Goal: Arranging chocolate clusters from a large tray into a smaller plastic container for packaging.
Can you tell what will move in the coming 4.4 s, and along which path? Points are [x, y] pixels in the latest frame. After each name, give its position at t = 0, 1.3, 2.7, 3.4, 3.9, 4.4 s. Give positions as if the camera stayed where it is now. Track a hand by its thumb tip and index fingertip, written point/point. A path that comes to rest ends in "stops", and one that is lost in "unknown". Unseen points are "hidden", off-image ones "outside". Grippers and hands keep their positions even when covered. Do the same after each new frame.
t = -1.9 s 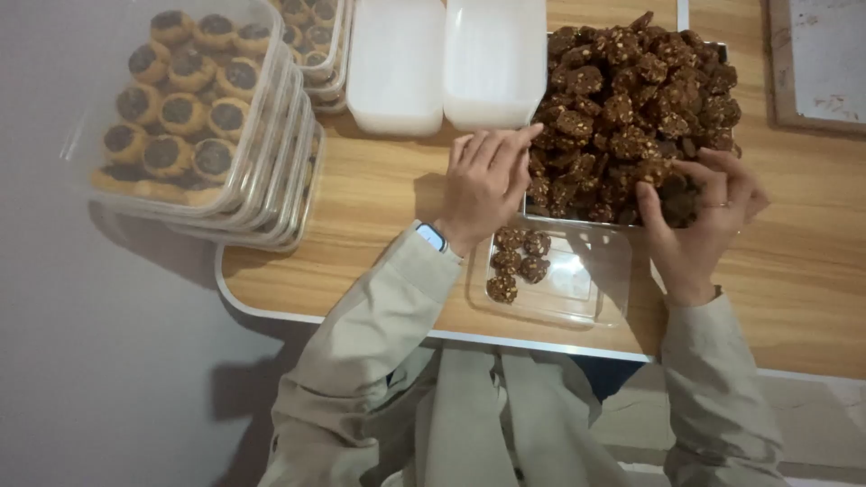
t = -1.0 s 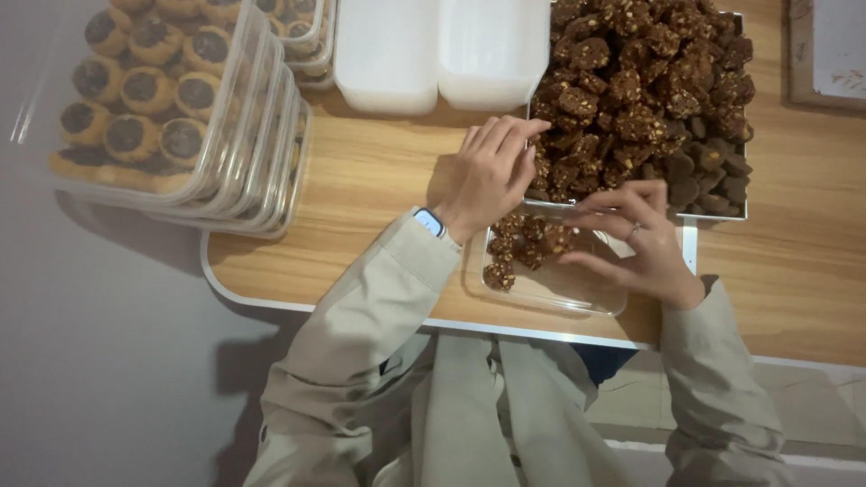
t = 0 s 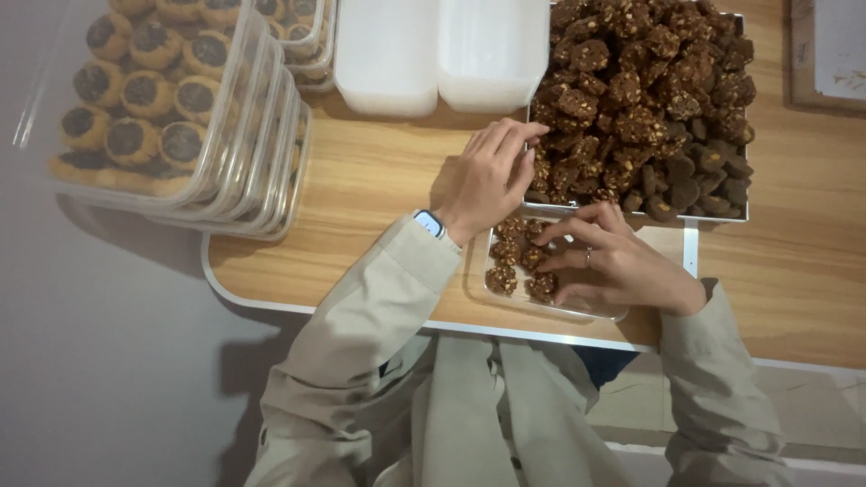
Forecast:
left hand: [535, 154]/[547, 133] [540, 162]/[551, 137] [524, 136]/[521, 100] [529, 138]/[516, 92] [515, 134]/[514, 93] [520, 138]/[523, 101]
right hand: [552, 307]/[541, 271] [550, 302]/[542, 271] [666, 162]/[692, 131] [654, 164]/[676, 138] [640, 163]/[633, 150] [631, 141]/[645, 118]

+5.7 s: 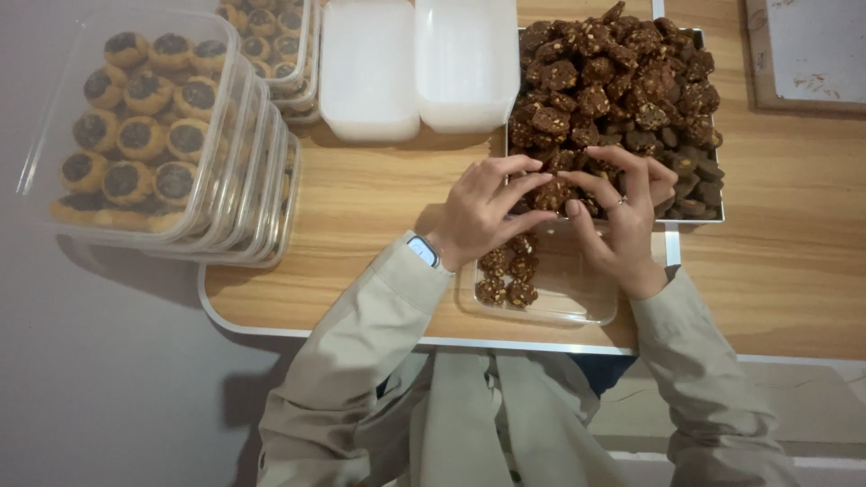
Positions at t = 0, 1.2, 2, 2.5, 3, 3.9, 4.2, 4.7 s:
left hand: [556, 211]/[549, 174] [559, 227]/[550, 182] [558, 213]/[544, 190] [557, 216]/[546, 195] [547, 199]/[543, 188] [547, 200]/[541, 184] [552, 211]/[541, 192] [553, 208]/[547, 188]
right hand: [570, 195]/[563, 173] [557, 215]/[564, 177] [557, 214]/[565, 173] [555, 215]/[565, 178] [564, 203]/[567, 167] [572, 194]/[574, 170] [552, 205]/[570, 164] [561, 203]/[568, 168]

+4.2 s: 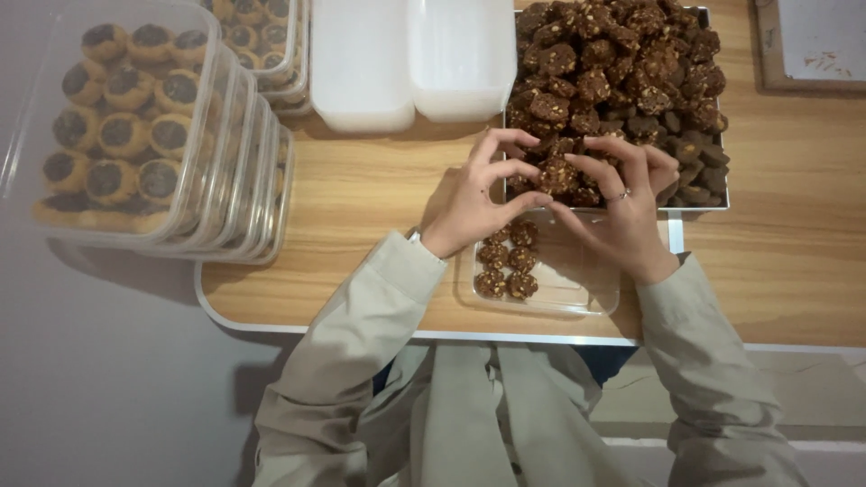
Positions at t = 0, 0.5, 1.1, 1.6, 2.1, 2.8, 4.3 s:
left hand: [551, 202]/[539, 182] [551, 198]/[545, 177] [546, 191]/[543, 175] [537, 177]/[540, 177] [539, 182]/[537, 180] [538, 182]/[535, 181] [544, 190]/[538, 188]

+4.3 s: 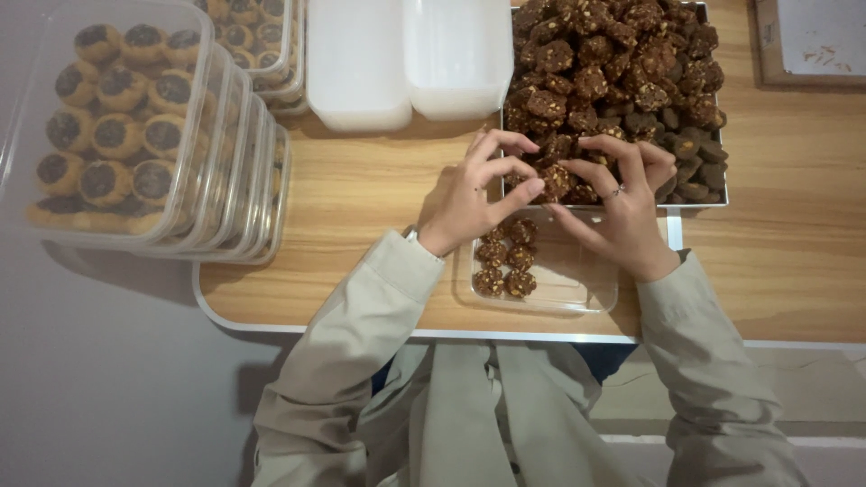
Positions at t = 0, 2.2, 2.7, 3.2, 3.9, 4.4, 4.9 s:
round nutty chocolate cluster: [552, 183] [549, 231] stops
left hand: [541, 186]/[536, 184] [523, 164]/[528, 149] [517, 166]/[522, 145] [513, 160]/[513, 133] [511, 151]/[514, 188] [523, 159]/[516, 115] [504, 148]/[497, 112]

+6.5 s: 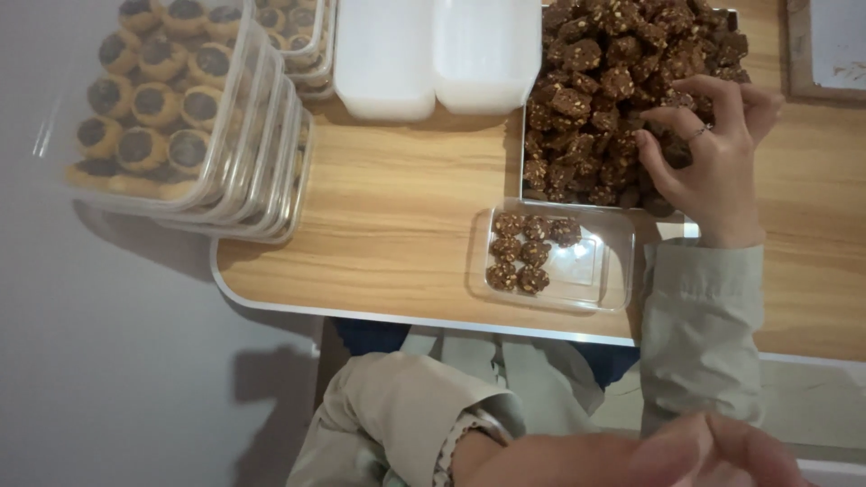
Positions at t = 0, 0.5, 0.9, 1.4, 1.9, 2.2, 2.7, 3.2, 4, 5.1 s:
small nutty chocolate cluster: [626, 138] [626, 138] [626, 138] [640, 127] [619, 137] [585, 156] [571, 171] [653, 108] hidden hidden
left hand: [630, 422]/[720, 425] [595, 138]/[581, 91] [537, 129]/[539, 90] [544, 136]/[536, 102] [572, 166]/[570, 121] [577, 177]/[570, 121] [560, 156]/[568, 142] [556, 149]/[560, 132] [543, 146]/[555, 131] [582, 190]/[577, 131]
right hand: [641, 124]/[647, 120] [612, 174]/[646, 123] [614, 164]/[645, 127] [623, 141]/[654, 123] [595, 142]/[631, 118] [561, 179]/[594, 133] [562, 179]/[580, 151] [638, 113]/[674, 103] [617, 148]/[642, 130] [617, 138]/[623, 139]

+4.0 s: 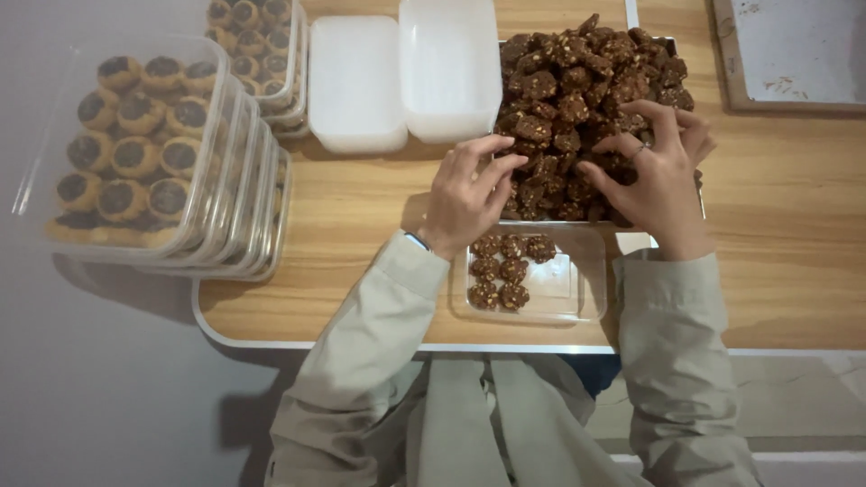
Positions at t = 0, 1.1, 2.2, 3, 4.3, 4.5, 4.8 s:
large nutty chocolate cluster: hidden [603, 139] [539, 184] [540, 190] [550, 182] stops
left hand: [511, 170]/[520, 156] [551, 209]/[540, 155] [544, 202]/[535, 162] [548, 212]/[538, 170] [547, 206]/[539, 162] [547, 204]/[538, 162] [544, 198]/[531, 167]
right hand: [579, 168]/[600, 150] [577, 159]/[583, 160] [547, 213]/[550, 164] [548, 208]/[546, 169] [554, 199]/[564, 169] [554, 195]/[567, 166] [551, 191]/[566, 167]

